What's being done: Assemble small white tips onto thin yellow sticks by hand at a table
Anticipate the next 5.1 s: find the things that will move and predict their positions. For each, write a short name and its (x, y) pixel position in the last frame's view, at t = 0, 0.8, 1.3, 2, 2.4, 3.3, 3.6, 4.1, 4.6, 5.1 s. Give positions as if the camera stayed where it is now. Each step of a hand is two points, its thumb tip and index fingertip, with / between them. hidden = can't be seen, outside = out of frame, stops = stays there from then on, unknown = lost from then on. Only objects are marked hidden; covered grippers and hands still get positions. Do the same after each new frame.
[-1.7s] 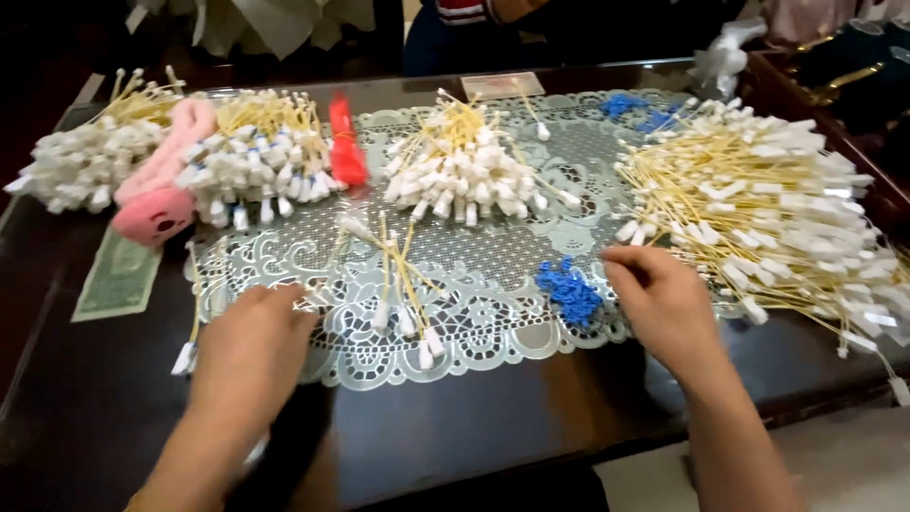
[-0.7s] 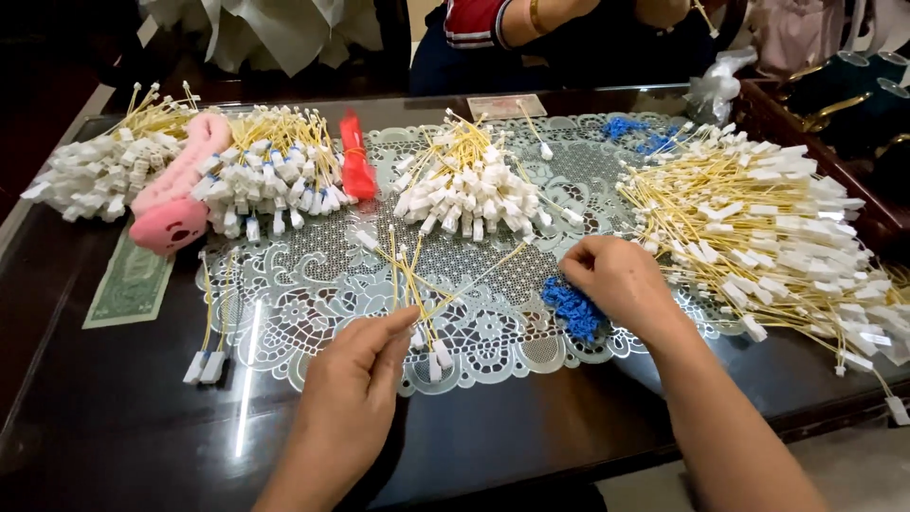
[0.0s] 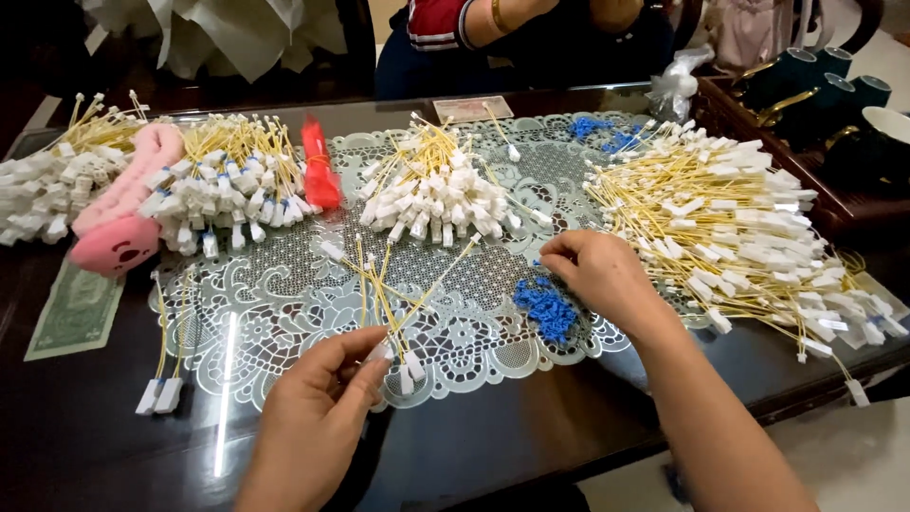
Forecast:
yellow wire with white tip: (428, 296) (415, 303) (421, 316) (438, 330) (429, 323) (178, 344) stops
yellow wire with white tip: (370, 279) (370, 279) (370, 279) (370, 279) (370, 279) (370, 279) (374, 277) (357, 224) (347, 215) (354, 211)
yellow wire with white tip: (388, 313) (388, 313) (388, 313) (388, 313) (388, 313) (388, 313) (382, 302) (375, 299) stops
yellow wire with white tip: (400, 338) (400, 338) (400, 338) (400, 338) (400, 338) (400, 338) (395, 335) (410, 305) (398, 322) (398, 322)
small blue clip: (537, 263) (424, 337) (394, 357) (385, 363) (373, 363) hidden hidden hidden hidden hidden
left hand: (383, 364)/(389, 333) (396, 370)/(397, 331) (401, 383)/(404, 350) (382, 370)/(394, 348) (378, 366)/(388, 340) (213, 366)/(215, 345) (324, 274)/(339, 259) (318, 258)/(335, 234) (321, 283)/(325, 270) (289, 259)/(298, 226)
right hand: (544, 258)/(542, 259) (437, 343)/(438, 319) (410, 360)/(409, 351) (411, 373)/(395, 356) (400, 379)/(384, 356) (375, 313)/(394, 322) (376, 347)/(372, 318) (363, 361)/(352, 333) (555, 265)/(553, 266) (547, 274)/(543, 283)

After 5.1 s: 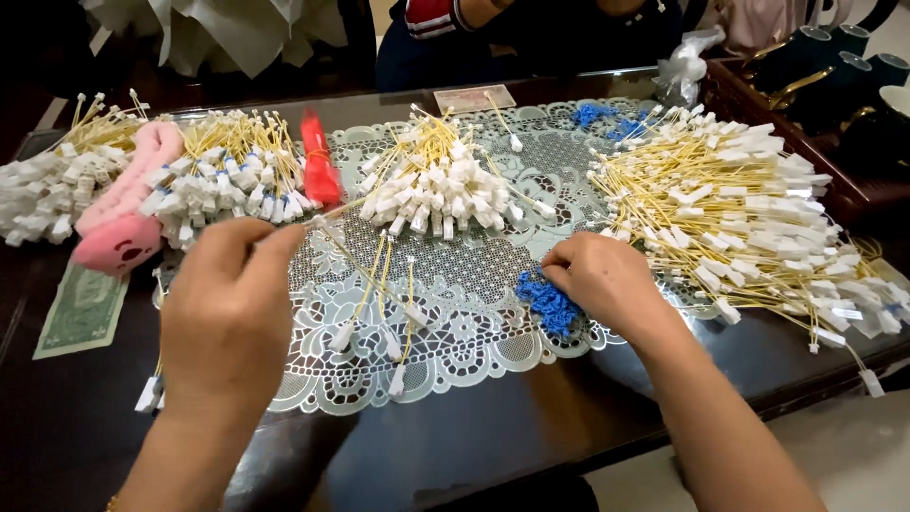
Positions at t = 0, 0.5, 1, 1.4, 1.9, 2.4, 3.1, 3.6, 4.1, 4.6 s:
yellow wire with white tip: (348, 206) (298, 195) (453, 284) (440, 293) (442, 297) (439, 299) (430, 307) (165, 312) (213, 316) (213, 316)
yellow wire with white tip: (377, 284) (377, 284) (377, 284) (377, 284) (377, 284) (377, 284) (377, 284) (377, 284) (349, 272) (429, 271)
small blue clip: hidden hidden hidden (413, 326) (414, 332) (409, 329) (389, 338) hidden hidden hidden
left hand: (282, 257)/(290, 223) (274, 251)/(268, 210) (377, 326)/(388, 310) (385, 345)/(393, 333) (389, 348)/(396, 339) (395, 346)/(406, 335) (386, 348)/(393, 331) (176, 331)/(164, 311) (249, 360)/(239, 335) (401, 359)/(414, 324)
right hand: (548, 267)/(544, 276) (537, 259)/(534, 271) (450, 307)/(430, 306) (419, 324)/(412, 316) (426, 334)/(408, 323) (422, 334)/(414, 322) (401, 354)/(390, 345) (419, 309)/(409, 296) (398, 311)/(395, 307) (410, 347)/(407, 351)

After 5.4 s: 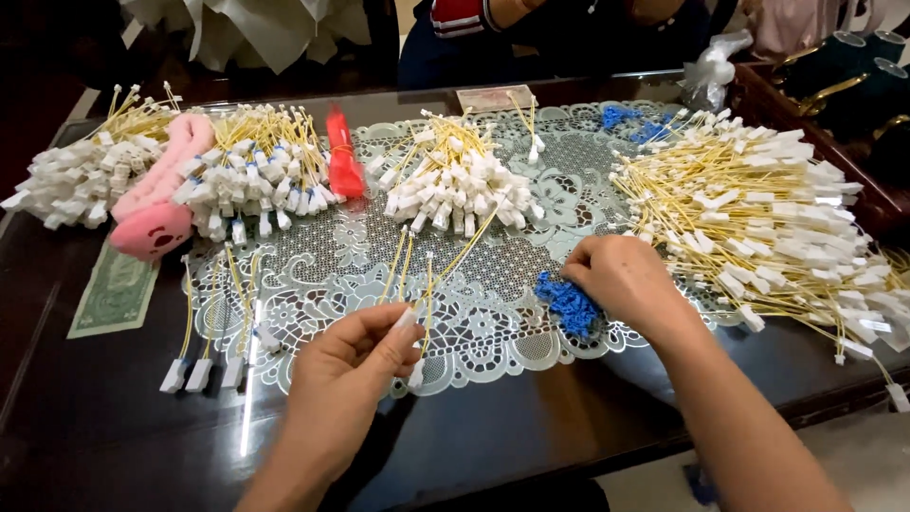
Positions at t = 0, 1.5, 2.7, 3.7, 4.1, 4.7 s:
yellow wire with white tip: (451, 267) (465, 293) (462, 300) (280, 310) (255, 278) (255, 278)
small blue clip: hidden (444, 333) (432, 340) hidden hidden (228, 315)
left hand: (410, 330)/(418, 314) (426, 352)/(443, 335) (413, 362)/(428, 335) (297, 311)/(306, 293) (254, 323)/(238, 296) (349, 316)/(357, 303)
right hand: (564, 267)/(570, 277) (447, 346)/(442, 334) (440, 355)/(432, 347) (560, 381)/(547, 374) unknown

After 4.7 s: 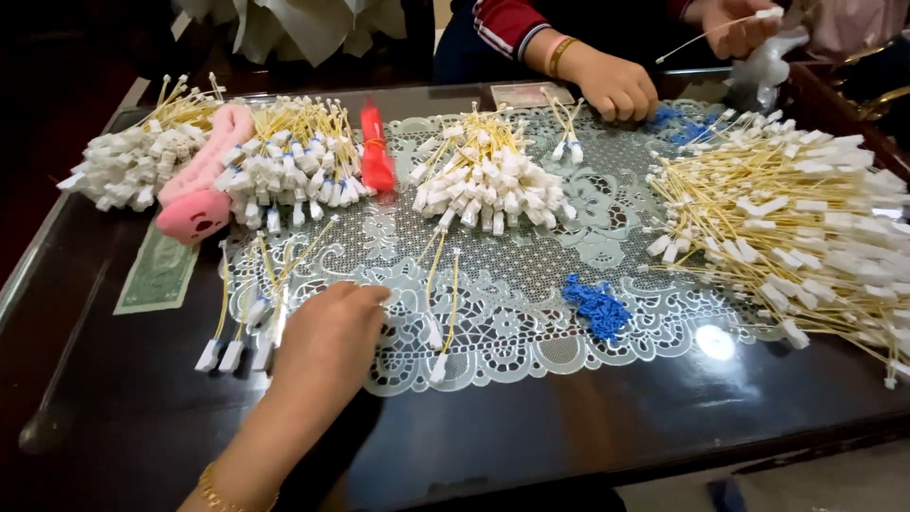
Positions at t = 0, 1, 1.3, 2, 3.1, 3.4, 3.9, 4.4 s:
yellow wire with white tip: (415, 266) (483, 316) (480, 312) (477, 308) (493, 314) (361, 302) (313, 271) (313, 271)
small blue clip: hidden hidden (601, 267) (458, 332) (444, 351) hidden hidden hidden
left hand: (376, 312)/(384, 299) (438, 349)/(441, 323) (436, 342)/(441, 318) (435, 358)/(441, 326) (436, 359)/(443, 336) (366, 327)/(368, 303) (413, 338)/(390, 322) (423, 339)/(404, 336)

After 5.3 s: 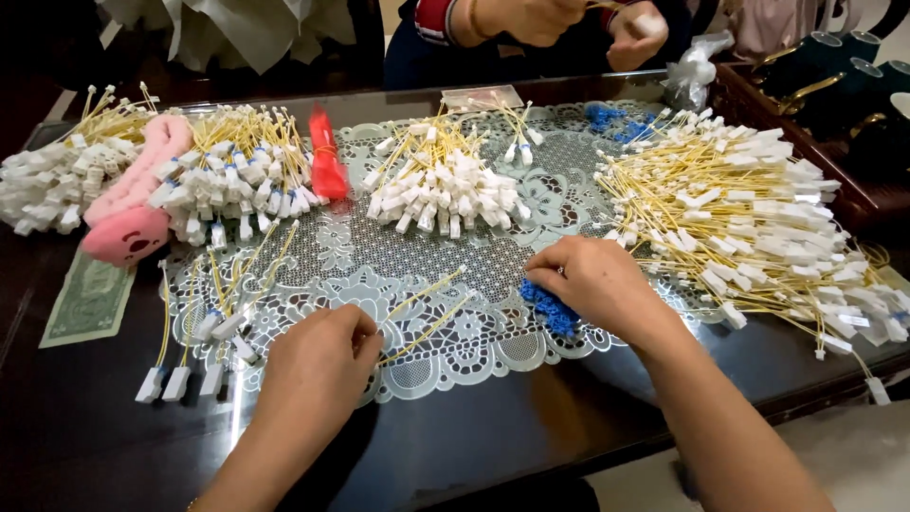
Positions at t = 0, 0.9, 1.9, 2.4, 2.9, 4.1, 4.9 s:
yellow wire with white tip: (408, 302) (407, 276) (447, 280) (449, 279) (457, 301) (458, 321) (418, 329)
small blue clip: hidden (523, 271) (534, 247) (518, 286) hidden (411, 353) (396, 344)
left hand: (374, 340)/(368, 344) (375, 347)/(381, 317) (407, 359)/(417, 325) (418, 356)/(423, 329) (416, 360)/(430, 333) (404, 355)/(408, 340) (389, 350)/(395, 338)
right hand: (530, 275)/(528, 275) (529, 268)/(529, 268) (546, 248)/(531, 239) (526, 294)/(512, 280) (448, 358)/(446, 354) (422, 354)/(410, 328) (406, 348)/(400, 339)

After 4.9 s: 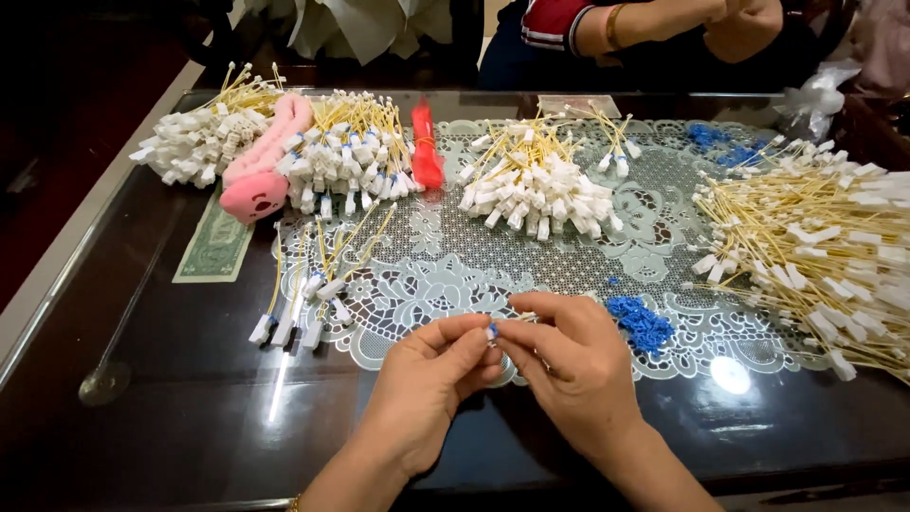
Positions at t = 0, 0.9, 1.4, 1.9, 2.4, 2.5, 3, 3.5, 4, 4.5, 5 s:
yellow wire with white tip: (523, 319) (515, 325) (515, 326) (511, 308) (506, 295) (504, 295) (502, 286) (506, 287) (361, 246) (366, 262) (366, 262)
yellow wire with white tip: (500, 331) (500, 331) (500, 331) (500, 331) (500, 331) (500, 331) (500, 331) (500, 331) (500, 331) (500, 331) (486, 299)
left hand: (482, 335)/(487, 325) (463, 327)/(479, 314) (467, 328)/(492, 317) (464, 323)/(484, 315) (463, 324)/(479, 311) (462, 325)/(479, 313) (456, 323)/(477, 315) (458, 326)/(479, 315) (361, 268)/(364, 254) (437, 352)/(435, 323) (455, 338)/(457, 320)
right hand: (505, 335)/(502, 326) (495, 345)/(489, 336) (499, 336)/(494, 331) (496, 335)/(491, 323) (486, 331)/(481, 321) (485, 332)/(482, 325) (487, 336)/(481, 330) (484, 342)/(480, 335) (537, 330)/(529, 301) (584, 331)/(571, 312) (641, 277)/(635, 279)

